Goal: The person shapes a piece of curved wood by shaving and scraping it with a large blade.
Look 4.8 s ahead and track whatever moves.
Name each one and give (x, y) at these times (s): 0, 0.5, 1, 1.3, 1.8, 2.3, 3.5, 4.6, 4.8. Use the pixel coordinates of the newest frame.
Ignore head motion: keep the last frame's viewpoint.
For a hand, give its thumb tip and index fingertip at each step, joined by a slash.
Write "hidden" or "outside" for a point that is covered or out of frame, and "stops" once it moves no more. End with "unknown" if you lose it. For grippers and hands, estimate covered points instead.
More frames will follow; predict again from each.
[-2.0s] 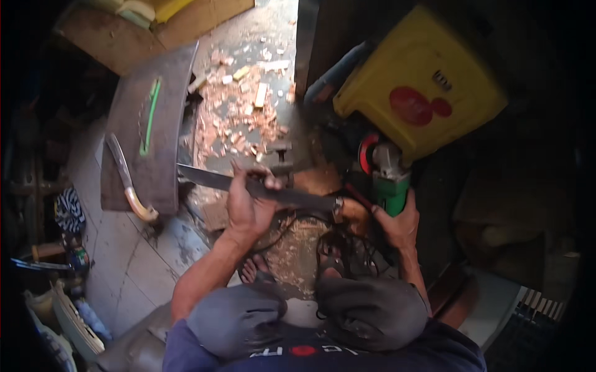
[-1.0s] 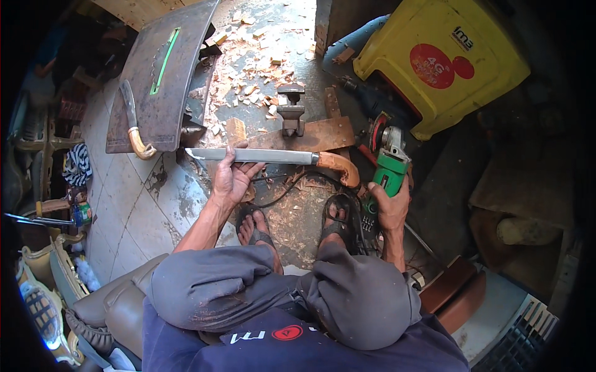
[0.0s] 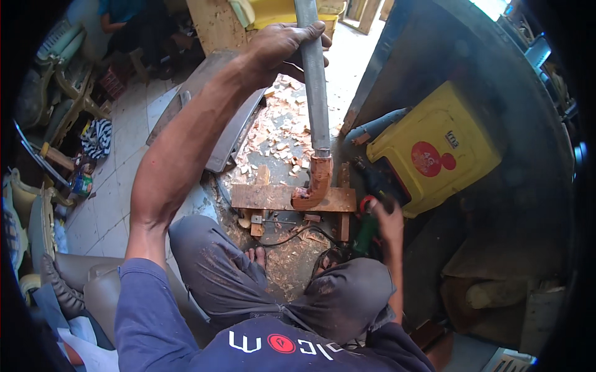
long machete with curved reddish wooden handle: (316, 93) (295, 69) (287, 98) (262, 90) (252, 93) (257, 95) (365, 43) (333, 101) (318, 105)
left hand: (325, 24)/(327, 46) (260, 8)/(295, 16) (279, 81)/(293, 84) (237, 75)/(251, 74) (233, 75)/(247, 75) (237, 76)/(249, 77) (243, 77)/(258, 80) outside/(331, 361) (340, 347)/(370, 331)
right hand: (373, 201)/(386, 192) (307, 171)/(305, 161) (344, 125)/(352, 123) (296, 136)/(291, 111) (303, 113)/(304, 96) (306, 111)/(314, 110) (339, 100)/(341, 110) (317, 125)/(319, 134) (316, 129)/(325, 140)

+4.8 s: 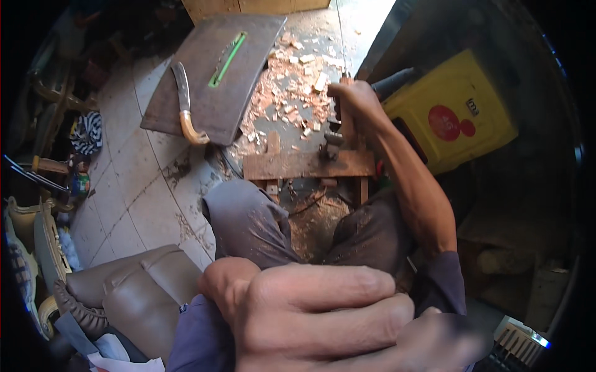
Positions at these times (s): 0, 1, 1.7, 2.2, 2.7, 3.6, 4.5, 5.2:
long machete with curved reddish wooden handle: (345, 65) (230, 55) (257, 14) (282, 35) (225, 136) (225, 153) (239, 173) (244, 190)
smaller carving knife with pale wooden handle: (184, 105) (184, 105) (184, 105) (184, 105) (184, 105) (318, 103) (297, 141) (298, 148)
left hand: (437, 345)/(472, 329) (255, 44)/(261, 56) (278, 24)/(269, 31) (296, 40)/(287, 39) (262, 149)/(265, 143) (264, 155)/(264, 152) (288, 164)/(293, 154) (286, 170)/(294, 161)
right hand: (343, 90)/(352, 102) (374, 67)/(410, 39) (431, 86)/(435, 67) (380, 205)/(376, 187) (348, 224)/(347, 217) (313, 145)/(315, 137) (302, 187)/(306, 176) (306, 187)/(309, 177)

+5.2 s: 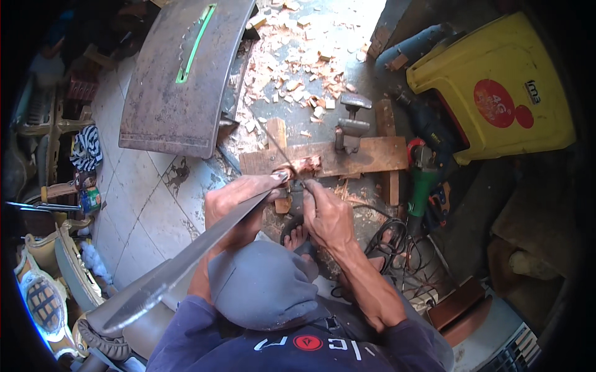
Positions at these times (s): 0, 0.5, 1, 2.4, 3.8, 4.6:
long machete with curved reddish wooden handle: (219, 232) (228, 234) (243, 248) (266, 256) (263, 259) (259, 256)
smaller carving knife with pale wooden handle: (284, 156) (290, 137) (300, 148) (294, 154) (282, 154) (294, 154)
left hand: (270, 192)/(277, 180) (276, 195)/(282, 180) (282, 202)/(289, 185) (284, 217)/(294, 200) (282, 221)/(295, 207) (282, 215)/(294, 200)
right hand: (306, 196)/(309, 181) (313, 196)/(317, 175) (314, 196)/(312, 187) (321, 203)/(323, 184) (315, 202)/(318, 182) (317, 196)/(321, 179)

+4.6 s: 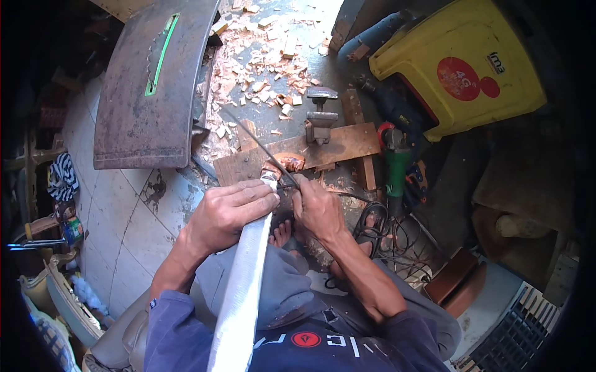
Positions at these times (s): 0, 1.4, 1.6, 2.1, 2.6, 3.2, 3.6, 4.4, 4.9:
long machete with curved reddish wooden handle: (249, 259) (225, 245) (223, 244) (215, 237) (215, 241) (217, 241) (220, 241) (235, 245) (234, 248)
smaller carving knife with pale wooden handle: (267, 153) (264, 147) (267, 148) (257, 154) (262, 150) (258, 149) (268, 152) (286, 152) (267, 152)
left hand: (265, 215)/(274, 198) (257, 201)/(265, 182) (257, 205)/(266, 185) (263, 195)/(266, 180) (264, 193)/(267, 181) (264, 198)/(269, 184) (261, 199)/(272, 183) (266, 208)/(277, 189) (265, 213)/(276, 192)

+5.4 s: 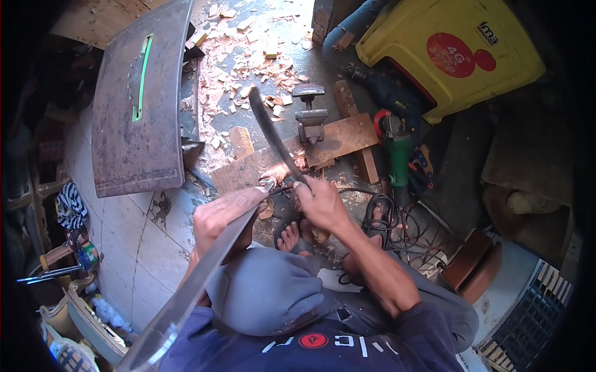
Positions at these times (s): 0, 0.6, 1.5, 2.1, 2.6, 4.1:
long machete with curved reddish wooden handle: (214, 256) (210, 254) (214, 258) (222, 259) (229, 260) (205, 241)
smaller carving knife with pale wooden handle: (279, 149) (260, 150) (268, 149) (273, 148) (274, 147) (266, 148)
left hand: (260, 207)/(264, 194) (258, 202)/(262, 189) (261, 204)/(265, 193) (258, 211)/(263, 195) (263, 218)/(265, 197) (261, 195)/(262, 183)

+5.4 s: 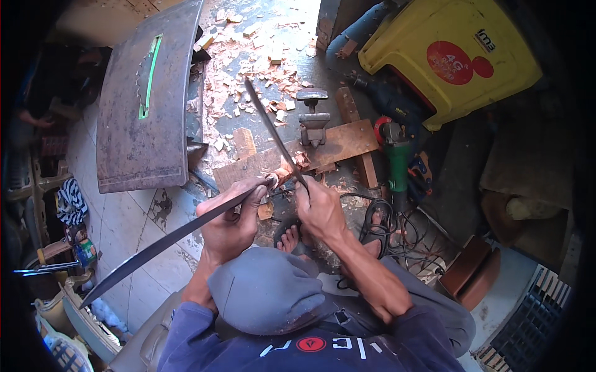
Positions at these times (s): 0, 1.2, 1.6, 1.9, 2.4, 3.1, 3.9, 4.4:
long machete with curved reddish wooden handle: (197, 222) (190, 210) (190, 211) (186, 205) (182, 192) (180, 173) (183, 149) (185, 144)
left hand: (261, 190)/(262, 180) (258, 186)/(259, 177) (256, 184)/(257, 176) (257, 182)/(258, 174) (257, 177)/(257, 169) (252, 168)/(251, 176) (248, 158)/(246, 161) (246, 155)/(245, 154)

